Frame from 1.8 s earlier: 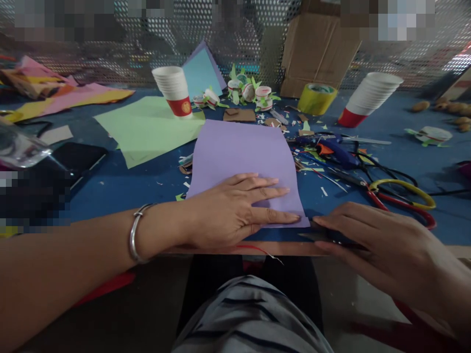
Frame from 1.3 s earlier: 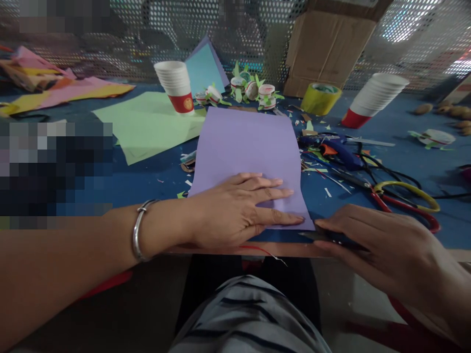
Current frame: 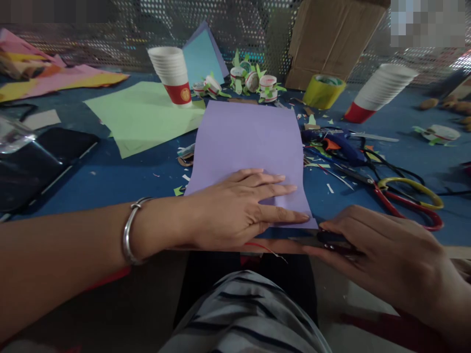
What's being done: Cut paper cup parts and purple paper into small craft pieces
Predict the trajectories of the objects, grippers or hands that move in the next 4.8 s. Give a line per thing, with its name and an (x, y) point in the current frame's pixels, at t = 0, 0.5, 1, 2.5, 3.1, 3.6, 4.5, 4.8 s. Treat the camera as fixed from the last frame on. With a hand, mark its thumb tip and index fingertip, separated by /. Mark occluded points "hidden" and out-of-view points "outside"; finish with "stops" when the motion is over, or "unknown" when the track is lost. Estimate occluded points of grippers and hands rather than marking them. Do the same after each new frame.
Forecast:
purple paper sheet: (250, 159) (257, 167) (261, 156) (258, 151) (258, 151) (259, 150) (252, 168) (249, 169)
small dark metal snips: (327, 239) (341, 248) (330, 250) (320, 249) (308, 248) (304, 248) (337, 250) (347, 248)
left hand: (279, 248)/(305, 220) (290, 244)/(329, 221) (285, 233)/(313, 224) (288, 234)/(313, 222) (287, 234)/(313, 220) (286, 234)/(314, 221) (292, 232)/(276, 230) (297, 231)/(291, 225)
right hand: (311, 245)/(324, 234) (332, 254)/(340, 243) (330, 259)/(336, 247) (314, 251)/(330, 238) (302, 254)/(322, 244) (298, 257)/(318, 248) (328, 255)/(333, 242) (343, 257)/(348, 239)

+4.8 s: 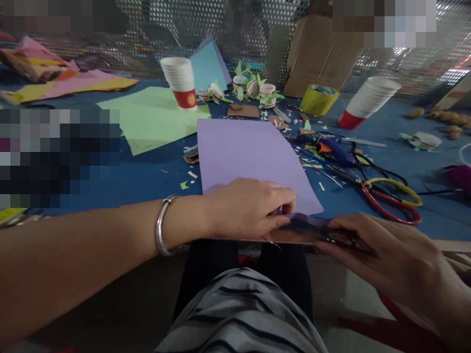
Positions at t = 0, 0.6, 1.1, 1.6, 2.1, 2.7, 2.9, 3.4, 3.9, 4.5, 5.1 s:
purple paper sheet: (249, 167) (249, 160) (247, 165) (247, 165) (248, 163) (246, 157) stops
small dark metal snips: (333, 235) (363, 240) (346, 196) (342, 197) stops
thin purple paper strip: (305, 220) (310, 215) (307, 236) (297, 217) (284, 216) (288, 222) (286, 217) (284, 223) (280, 223) (278, 225) (282, 227)
left hand: (290, 221)/(285, 217) (287, 214)/(297, 218) (287, 222)/(295, 222) (289, 222)/(291, 222) (277, 223)/(291, 211) (277, 220)/(291, 211) (277, 220)/(291, 210) (271, 213)/(291, 209) (270, 215)/(291, 210) (271, 222)/(292, 210) (275, 231)/(290, 211)
right hand: (330, 243)/(334, 228) (347, 244)/(353, 227) (333, 197)/(345, 188) (306, 229)/(297, 218) (310, 237)/(296, 219) (309, 245)/(296, 229) (303, 233)/(294, 218) (311, 246)/(294, 228) (301, 238)/(288, 225) stops

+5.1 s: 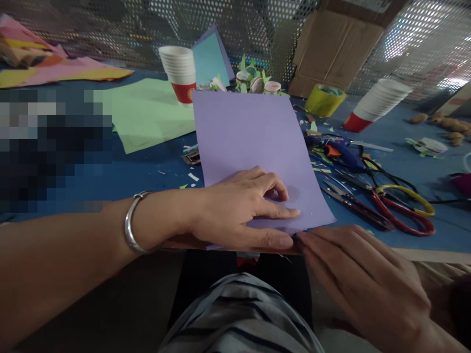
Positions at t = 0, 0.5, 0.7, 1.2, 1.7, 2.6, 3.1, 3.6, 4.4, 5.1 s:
purple paper sheet: (253, 157) (253, 157) (256, 161) (264, 171) (263, 173) (263, 174) (346, 67) hidden outside (256, 82)
small dark metal snips: (358, 207) (362, 208) (363, 209) (378, 227) (384, 237) (375, 185) (358, 164) (345, 147) (322, 94) (310, 100)
thin purple paper strip: (293, 238) (310, 224) (320, 235) (318, 222) (332, 250) (343, 193) (335, 175) (329, 160) (318, 143) (318, 143)
left hand: (288, 245)/(301, 220) (284, 227)/(287, 224) (285, 228)/(281, 229) (275, 229)/(275, 233) (298, 239)/(295, 241) (290, 242)/(285, 234) (314, 92)/(298, 124) unknown
right hand: (313, 252)/(299, 239) (358, 212)/(358, 199) (356, 213)/(355, 204) (368, 242)/(370, 218) (366, 243)/(366, 211) (347, 189)/(362, 171) unknown

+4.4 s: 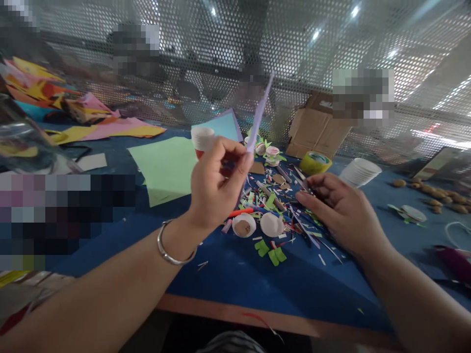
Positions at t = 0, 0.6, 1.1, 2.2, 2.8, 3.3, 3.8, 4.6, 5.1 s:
purple paper sheet: (260, 114) (262, 173) (289, 174) (282, 166) (272, 174) (246, 160) (247, 160) (250, 170) (247, 173)
small dark metal snips: (309, 188) (302, 184) hidden (339, 185) (321, 185) (287, 210) (290, 209) (294, 202) (296, 199)
left hand: (252, 156)/(246, 157) (280, 202)/(286, 197) (255, 173)/(244, 166) (293, 200)/(287, 196) (299, 205)/(291, 200) (268, 170)/(264, 171) (273, 173)/(268, 172) (288, 184)/(283, 187) (291, 186)/(286, 192)

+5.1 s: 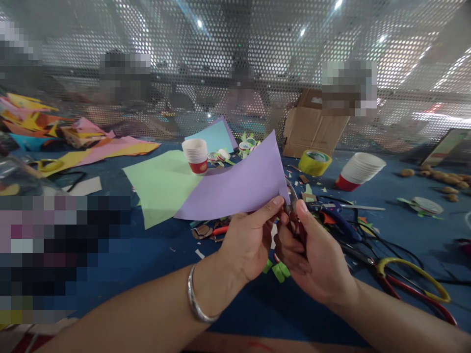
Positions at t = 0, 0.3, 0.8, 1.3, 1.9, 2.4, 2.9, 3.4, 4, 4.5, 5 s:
purple paper sheet: (239, 187) (238, 187) (239, 185) (242, 182) (226, 190) (229, 188) (241, 184) (247, 186) (228, 187) stops
small dark metal snips: (294, 211) (294, 210) (293, 213) (295, 212) (282, 209) (296, 203) (296, 195) (297, 197) (293, 219) stops
left hand: (287, 197)/(282, 204) (286, 198)/(282, 202) (284, 193)/(281, 203) (287, 193)/(283, 204) (266, 185)/(267, 182) (267, 183)/(262, 184) (278, 201)/(278, 201) (282, 202)/(283, 203) (265, 188)/(268, 192) stops
right hand: (295, 201)/(283, 226) (295, 200)/(283, 226) (295, 198)/(283, 225) (297, 201)/(288, 229) (285, 216)/(283, 232) (285, 212)/(294, 217) (289, 203)/(293, 208) (290, 203)/(292, 214) (291, 204)/(281, 230) stops

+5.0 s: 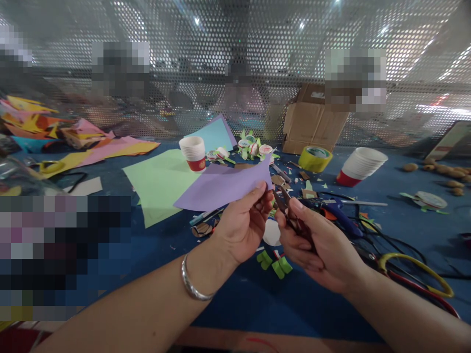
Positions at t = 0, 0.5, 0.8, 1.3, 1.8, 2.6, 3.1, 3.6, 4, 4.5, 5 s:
purple paper sheet: (224, 186) (231, 187) (230, 186) (227, 190) (230, 194) (233, 191) (233, 191) (217, 188) (223, 204) stops
small dark metal snips: (291, 215) (294, 211) (293, 208) (303, 205) (318, 207) (315, 211) (312, 209) (324, 253) (346, 278) stops
red and yellow handled scissors: (402, 275) (402, 275) (402, 275) (402, 275) (402, 275) (402, 275) (402, 275) (402, 275) (402, 275) (410, 280) (452, 294)
left hand: (264, 183)/(267, 186) (276, 186)/(275, 195) (277, 186)/(274, 196) (288, 189)/(287, 204) (291, 193)/(284, 200) (290, 193)/(289, 208) (291, 192)/(286, 200) (269, 183)/(267, 185) (279, 193)/(280, 195) (283, 196)/(282, 197) (281, 214)/(275, 216)
right hand: (291, 199)/(281, 226) (291, 195)/(285, 222) (292, 194)/(285, 222) (298, 194)/(293, 222) (305, 194)/(295, 225) (303, 197)/(296, 226) (304, 196)/(296, 225) (301, 253)/(316, 260) (366, 268)/(354, 254) (416, 281)/(396, 266) (426, 290)/(422, 271)

